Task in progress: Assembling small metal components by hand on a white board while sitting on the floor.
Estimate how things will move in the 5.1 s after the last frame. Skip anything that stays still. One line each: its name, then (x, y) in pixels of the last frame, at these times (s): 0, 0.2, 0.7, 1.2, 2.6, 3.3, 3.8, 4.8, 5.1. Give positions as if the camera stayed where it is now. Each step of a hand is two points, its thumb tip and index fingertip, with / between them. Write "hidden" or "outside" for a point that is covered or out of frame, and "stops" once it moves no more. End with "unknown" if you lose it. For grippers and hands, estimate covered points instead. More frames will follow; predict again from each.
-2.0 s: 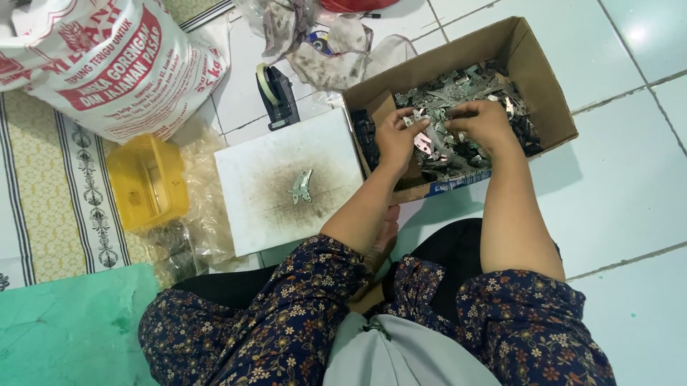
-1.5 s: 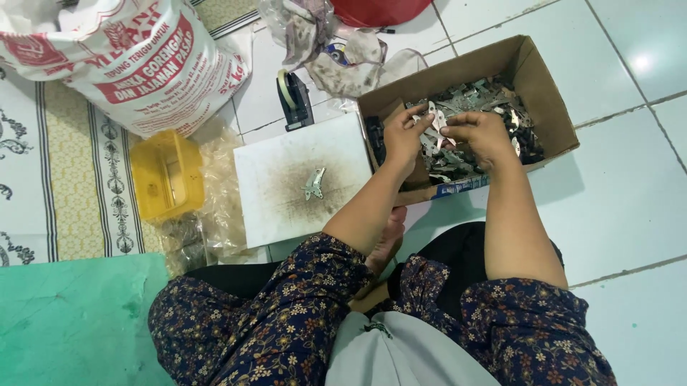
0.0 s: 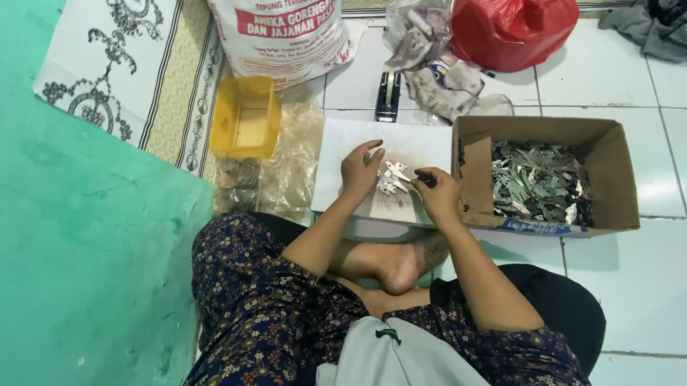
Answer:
bunch of flat metal pieces: hidden hidden hidden hidden (523, 181) (507, 168) (511, 173) (396, 166) (388, 181)
left hand: (382, 152)/(381, 144) (403, 149)/(402, 140) (515, 199)/(522, 193) (512, 189)/(516, 186) (532, 178)/(521, 174) (517, 167)/(504, 165) (516, 172)/(501, 169) (398, 170)/(387, 165) (371, 164)/(364, 157)
right hand: (414, 184)/(418, 173) (429, 183)/(431, 173) (544, 203)/(547, 197) (531, 203)/(535, 200) (536, 185)/(545, 186) (537, 197)/(541, 194) (519, 186)/(526, 180) (401, 171)/(406, 168) (402, 174)/(406, 167)

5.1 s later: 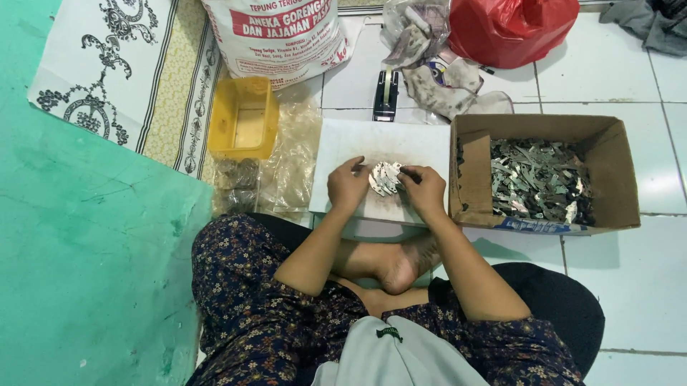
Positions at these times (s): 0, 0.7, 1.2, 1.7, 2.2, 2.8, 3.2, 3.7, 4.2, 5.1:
bunch of flat metal pieces: hidden hidden hidden hidden (514, 184) (523, 175) (535, 183) (512, 178) (508, 175) (400, 168)
left hand: (370, 168)/(363, 160) (513, 190)/(517, 183) (516, 200)/(516, 200) (515, 198)/(514, 198) (527, 195)/(520, 188) (525, 173)/(528, 171) (543, 178)/(535, 174) (519, 170)/(511, 169) (516, 181)/(509, 171) (402, 174)/(393, 162)
right hand: (401, 178)/(405, 171) (552, 198)/(557, 193) (576, 217)/(575, 217) (583, 213)/(585, 217) (555, 197)/(560, 194) (549, 194)/(560, 190) (547, 185)/(556, 181) (541, 218)/(538, 209) (551, 200)/(553, 195) (408, 175)/(411, 171)

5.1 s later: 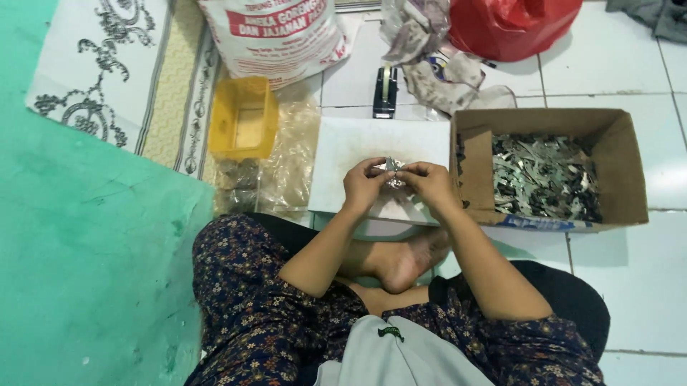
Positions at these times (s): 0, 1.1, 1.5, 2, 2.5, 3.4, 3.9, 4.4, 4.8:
bunch of flat metal pieces: (392, 168) (385, 182) (385, 182) (385, 182) (385, 182) (385, 182) (385, 182) (385, 182) hidden
bunch of flat metal pieces: hidden hidden hidden hidden (500, 175) (501, 170) (500, 174) (496, 173) (422, 166)
left hand: (393, 175)/(384, 162) (507, 200)/(509, 200) (502, 204)/(501, 205) (502, 202)/(501, 202) (511, 177)/(509, 170) (516, 168)/(509, 163) (507, 164)/(498, 160) (499, 163)/(491, 158) (420, 167)/(416, 161)
right hand: (399, 176)/(402, 171) (536, 219)/(535, 209) (541, 213)/(537, 214) (531, 212)/(529, 211) (537, 192)/(545, 182) (518, 198)/(520, 192) (512, 205)/(509, 195) (505, 176)/(512, 167) (425, 172)/(431, 167)

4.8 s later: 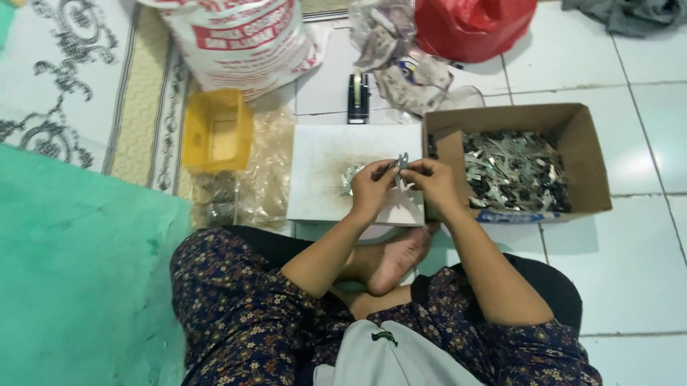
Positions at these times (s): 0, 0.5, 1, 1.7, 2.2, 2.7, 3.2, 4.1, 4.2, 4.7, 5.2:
bunch of flat metal pieces: (400, 167) (358, 173) (359, 179) (361, 187) (361, 187) (361, 187) (361, 187) (361, 187) (361, 187) (361, 187) hidden
bunch of flat metal pieces: hidden hidden hidden hidden hidden (482, 171) (479, 165) (477, 157) (478, 155) (463, 157) (392, 163)
left hand: (396, 170)/(392, 164) (343, 173)/(339, 166) (373, 163)/(368, 157) (476, 193)/(477, 194) (480, 189)/(485, 188) (491, 181)/(485, 172) (486, 158)/(478, 158) (478, 149)/(469, 146) (480, 149)/(470, 146) (470, 155)/(453, 148) (393, 166)/(380, 160)
right hand: (402, 174)/(408, 169) (366, 176)/(371, 168) (442, 166)/(445, 158) (514, 198)/(518, 203) (512, 195)/(511, 195) (518, 172)/(522, 173) (502, 193)/(504, 180) (490, 177)/(490, 161) (489, 177)/(488, 166) (487, 164)/(491, 164) (398, 176)/(406, 171)

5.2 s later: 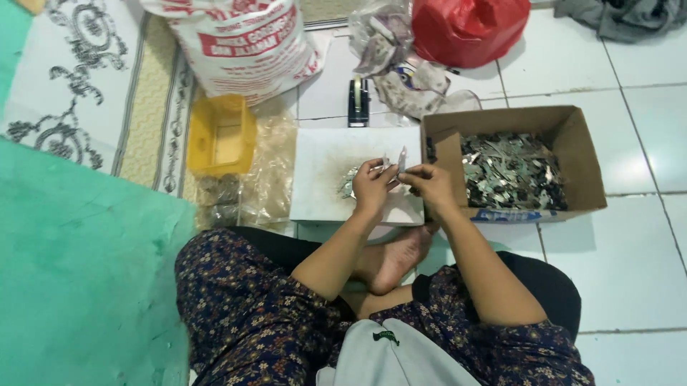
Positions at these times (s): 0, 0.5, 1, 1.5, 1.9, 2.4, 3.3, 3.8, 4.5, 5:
bunch of flat metal pieces: (394, 164) (360, 177) (363, 180) stops
bunch of flat metal pieces: hidden hidden hidden hidden hidden hidden (500, 154) (474, 147) (487, 159) (460, 160)
left hand: (396, 167)/(383, 162) (351, 172)/(350, 168) (381, 166)/(379, 157) (479, 175)/(480, 172) (474, 178)/(475, 180) (487, 177)/(486, 172) (502, 157)/(489, 153) (480, 149)/(469, 148) (489, 159)/(481, 156) (461, 161)/(453, 157)
right hand: (401, 177)/(408, 172) (363, 183)/(369, 181) (406, 179)/(410, 174) (521, 189)/(528, 188) (508, 179)/(513, 171) (510, 182)/(514, 180) (509, 164)/(516, 162) (488, 185)/(491, 179) (497, 166)/(507, 165) (464, 169)/(474, 166)

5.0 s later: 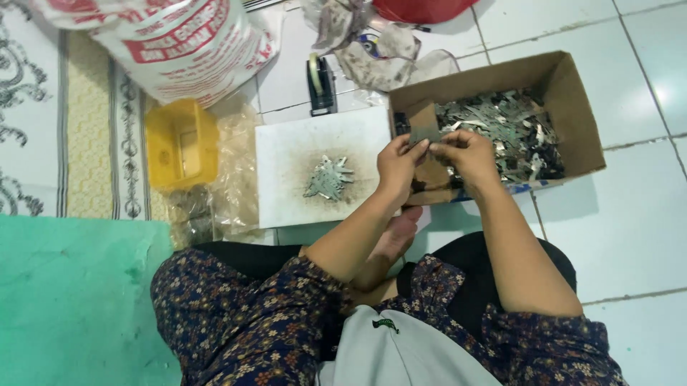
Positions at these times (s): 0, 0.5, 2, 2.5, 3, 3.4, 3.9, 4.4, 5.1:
bunch of flat metal pieces: (426, 138) (331, 163) (329, 179) stops
left hand: (425, 142)/(418, 137) (332, 170)/(328, 166) (450, 148)/(457, 141) (451, 150)/(452, 151) (462, 142)/(466, 136) (469, 138)/(472, 131) (469, 139)/(469, 129) (484, 122)/(471, 122) (488, 123)/(477, 123)
right hand: (431, 149)/(442, 143) (340, 174)/(346, 166) (505, 144)/(514, 136) (513, 141)/(520, 125) (486, 134)/(492, 115) (482, 134)/(492, 120) (485, 142)/(491, 128) (485, 139)/(493, 131) (493, 134)/(500, 120)

